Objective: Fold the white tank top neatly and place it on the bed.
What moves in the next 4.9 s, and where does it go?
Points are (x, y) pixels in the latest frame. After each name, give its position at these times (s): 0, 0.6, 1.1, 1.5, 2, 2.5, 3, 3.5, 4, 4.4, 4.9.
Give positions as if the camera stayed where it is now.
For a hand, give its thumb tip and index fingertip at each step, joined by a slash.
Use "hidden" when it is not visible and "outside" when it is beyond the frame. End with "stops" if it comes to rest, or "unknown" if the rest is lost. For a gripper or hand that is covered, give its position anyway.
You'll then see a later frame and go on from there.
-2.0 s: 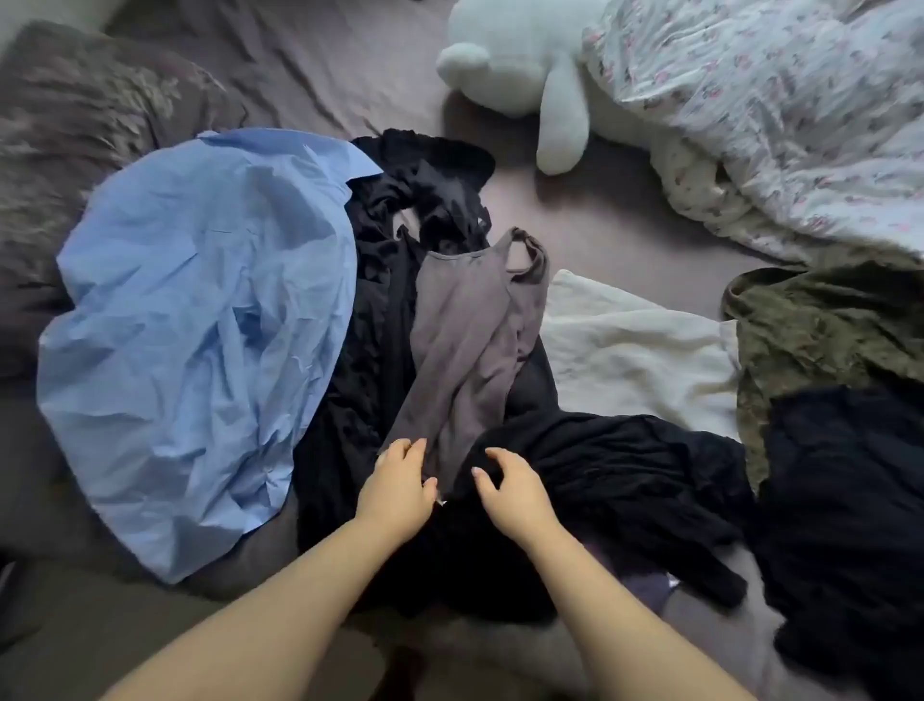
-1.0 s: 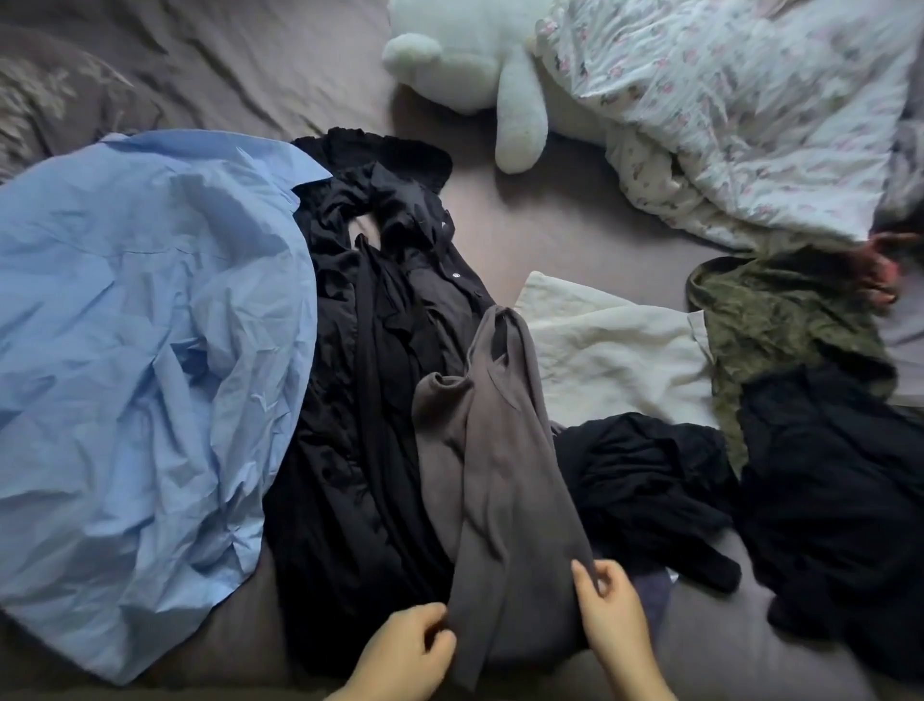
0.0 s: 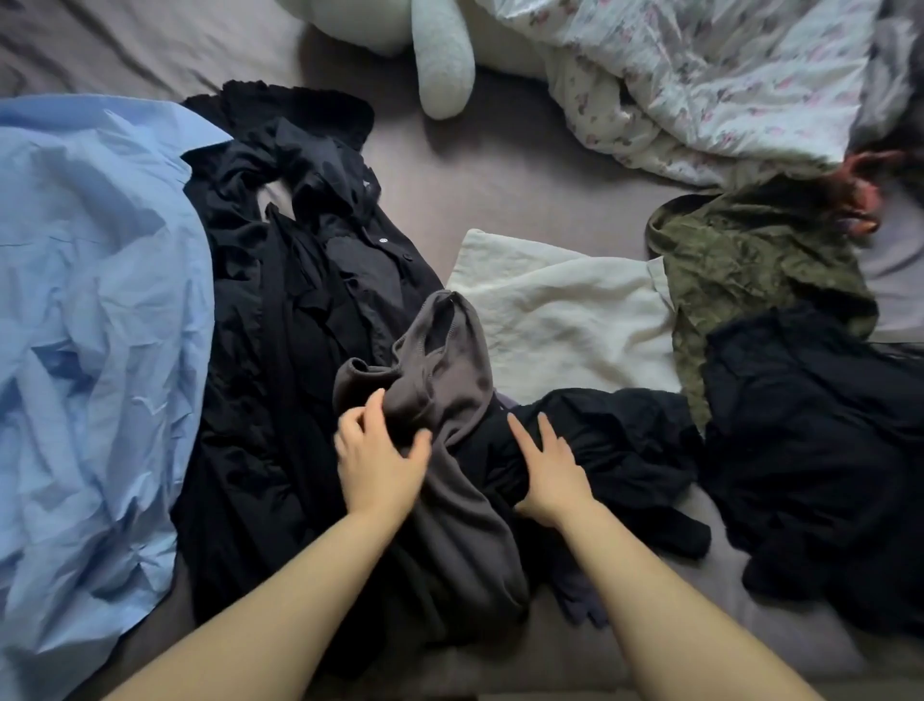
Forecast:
white tank top: (567, 325) (567, 325) (567, 325) (567, 325) (567, 325) (567, 325) (567, 325) (594, 364) (465, 399) (425, 400) (447, 397)
gray-brown sleeveless top: (445, 470) (322, 472) (221, 437) outside outside outside outside stops
black knit top: (606, 455) (419, 440) (310, 427) outside (56, 440) (88, 420) (126, 429) stops
black buttoned satin garment: (303, 296) (303, 296) (299, 239) (199, 204) (188, 224) stops
left hand: (421, 434)/(376, 393) (326, 408)/(300, 374) (270, 412)/(254, 408) outside (115, 466)/outside (94, 446)/outside (417, 426)/(378, 356) (474, 428)/(477, 457) (197, 410)/(192, 386) (520, 465)/(489, 434) (507, 389)/(481, 338)
right hand: (517, 502)/(514, 412) (356, 447)/(335, 411) unknown

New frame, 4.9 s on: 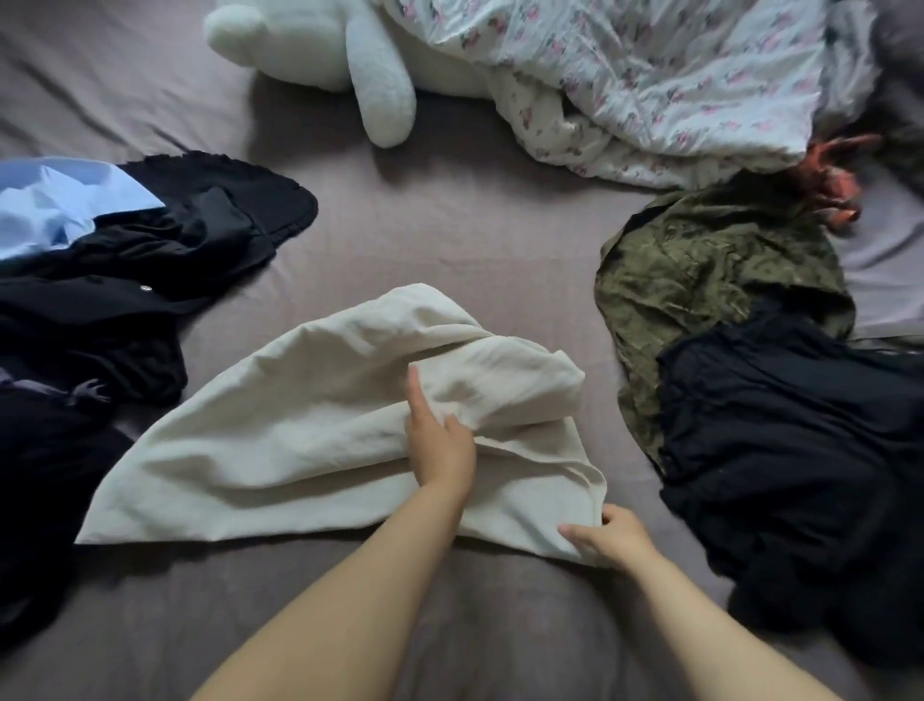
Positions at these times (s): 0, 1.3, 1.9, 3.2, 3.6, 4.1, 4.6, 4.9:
white tank top: (368, 431) (419, 337) (390, 357) (538, 397) (537, 400) (478, 435) (447, 465) (406, 459)
left hand: (447, 416)/(419, 365) (360, 287)/(330, 226) (310, 467)/(299, 439) (409, 406)/(410, 430) (442, 418)/(442, 409) (332, 579)/(294, 584) (316, 510)/(316, 509) (189, 559)/(184, 561)
right hand: (559, 532)/(576, 520) (557, 240)/(579, 204) (352, 438)/(366, 439) (651, 598)/(702, 586) (473, 497)/(490, 462) (480, 639)/(468, 627) (507, 641)/(500, 625) (602, 599)/(617, 575)

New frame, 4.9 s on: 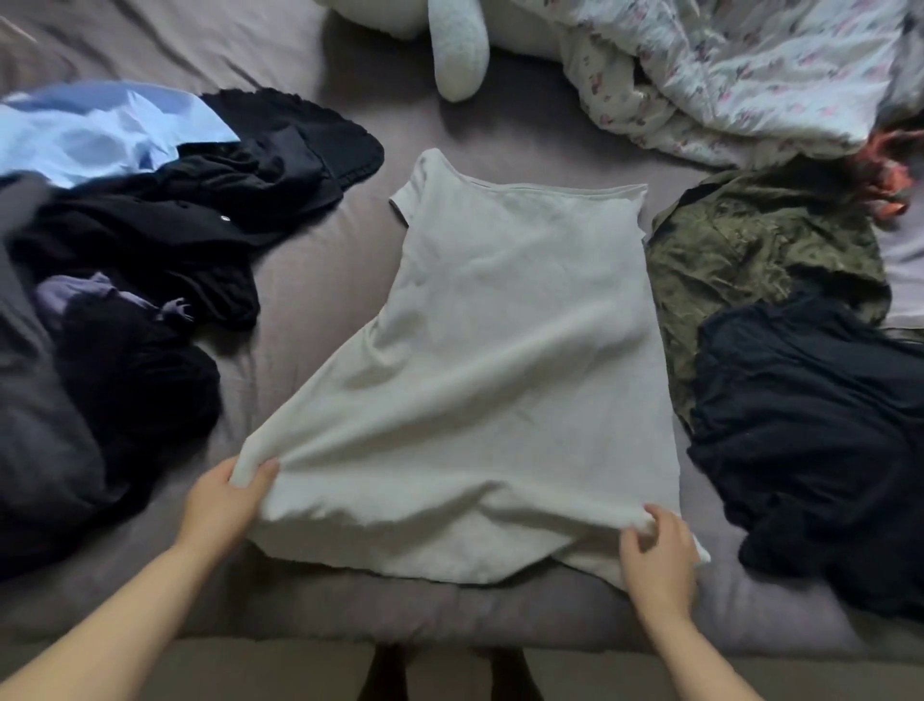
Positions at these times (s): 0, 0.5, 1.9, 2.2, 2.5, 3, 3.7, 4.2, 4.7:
white tank top: (505, 376) (499, 375) (503, 371) (498, 350) (504, 334) (502, 349) (461, 330) (429, 307) (427, 322)
left hand: (275, 461)/(267, 464) (296, 514)/(280, 509) (404, 208)/(402, 217) (366, 169)/(367, 157) (342, 145)/(346, 139) (442, 219)/(426, 186) (627, 323)/(578, 335) (372, 296)/(382, 301) (343, 265)/(344, 277)
right hand: (631, 532)/(644, 514) (664, 558)/(679, 573) (643, 214)/(646, 208) (611, 218)/(614, 219) (669, 157)/(668, 165) (664, 166)/(670, 169) (515, 158)/(505, 157) (373, 152)/(378, 142) (373, 168)/(364, 138)

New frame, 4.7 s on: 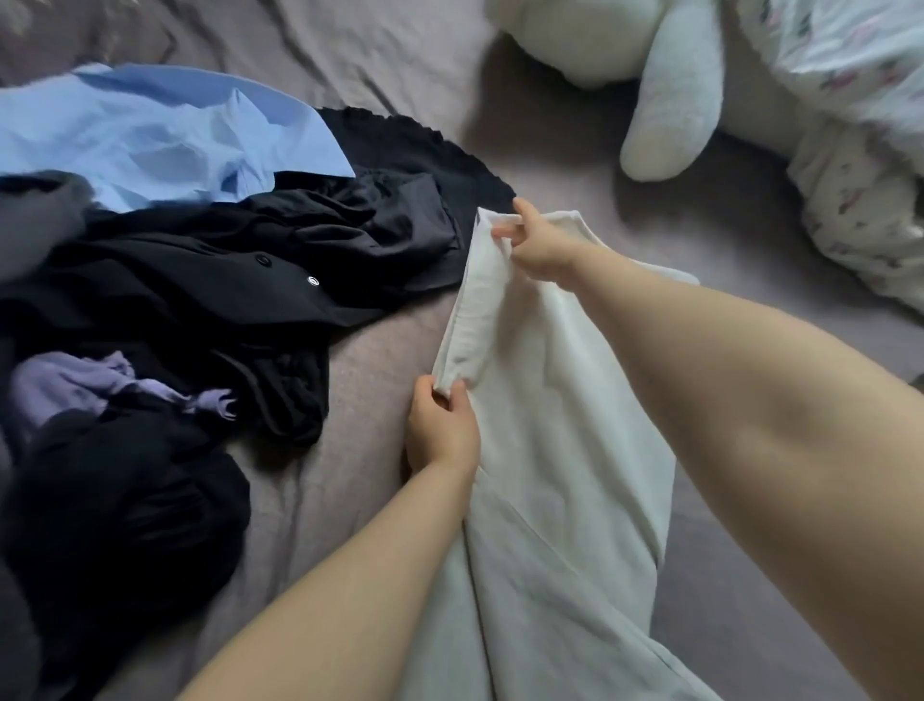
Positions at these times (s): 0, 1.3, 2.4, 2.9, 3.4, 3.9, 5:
white tank top: (549, 484) (523, 628) (490, 640) outside (552, 576) (535, 515) (543, 541)
left hand: (452, 377)/(447, 390) outside outside outside (394, 539)/(401, 552) (418, 606)/(362, 593) outside/(367, 654)
right hand: (519, 251)/(512, 206) outside outside outside (768, 643)/(737, 639) (597, 693)/(597, 700) outside

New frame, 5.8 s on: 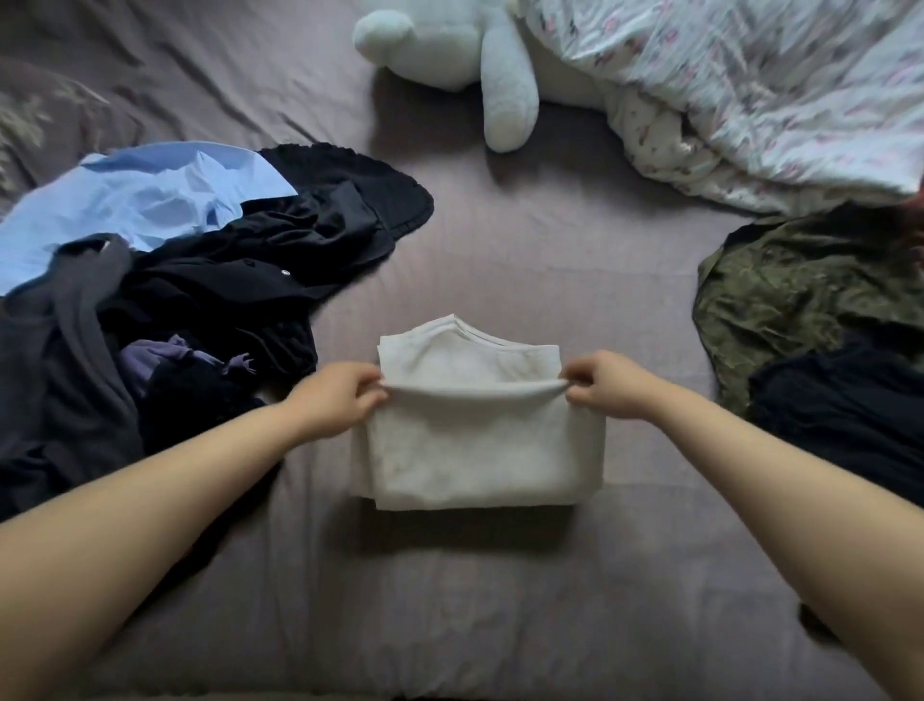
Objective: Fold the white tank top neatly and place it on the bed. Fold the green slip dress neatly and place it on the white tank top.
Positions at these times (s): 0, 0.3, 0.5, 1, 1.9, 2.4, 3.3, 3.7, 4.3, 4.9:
white tank top: (476, 426) (484, 392) (486, 393) (492, 381) (545, 277) stops
green slip dress: (801, 289) (801, 289) (801, 289) (801, 289) (801, 289) (812, 300) (581, 416) (571, 429) (532, 455) (504, 468)
left hand: (385, 391)/(380, 399) (394, 315)/(374, 317) (422, 391)/(381, 399) (432, 374)/(432, 372) (480, 301)/(446, 271) (562, 357)/(549, 325) (359, 505)/(374, 499) (381, 513)/(383, 511) (540, 494)/(540, 476) (567, 494)/(558, 487)
right hand: (571, 392)/(562, 395) (572, 326)/(590, 317) (548, 408)/(569, 423) (543, 404)/(543, 392) (612, 339)/(627, 318) (707, 388)/(722, 378) (554, 526)/(560, 514) (630, 447)/(631, 459) (461, 621)/(462, 611) (615, 563)/(640, 535)

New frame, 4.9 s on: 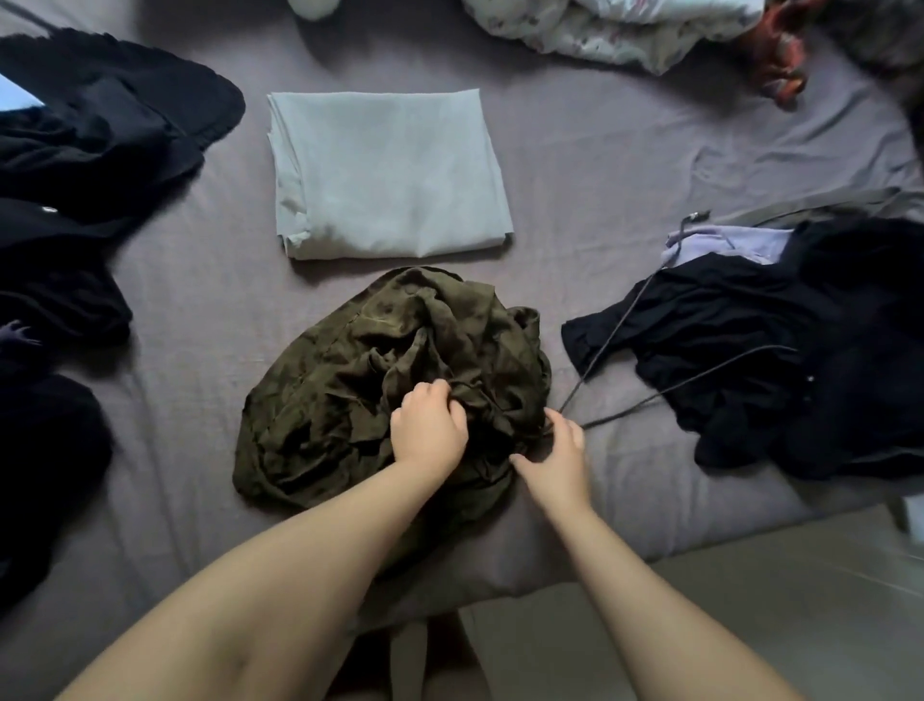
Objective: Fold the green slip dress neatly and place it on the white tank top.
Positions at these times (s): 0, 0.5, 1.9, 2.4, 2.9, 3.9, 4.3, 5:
green slip dress: (397, 390) (388, 386) (378, 429) (400, 418) (390, 406) (314, 335) (298, 227) outside
left hand: (452, 396)/(446, 393) (446, 402)/(428, 363) (334, 224)/(353, 226) (149, 245)/(175, 265) (146, 141)/(201, 91) unknown
right hand: (515, 453)/(538, 421) (482, 372)/(472, 370) (432, 430)/(440, 403) (608, 289)/(596, 265) (510, 185)/(540, 226) unknown

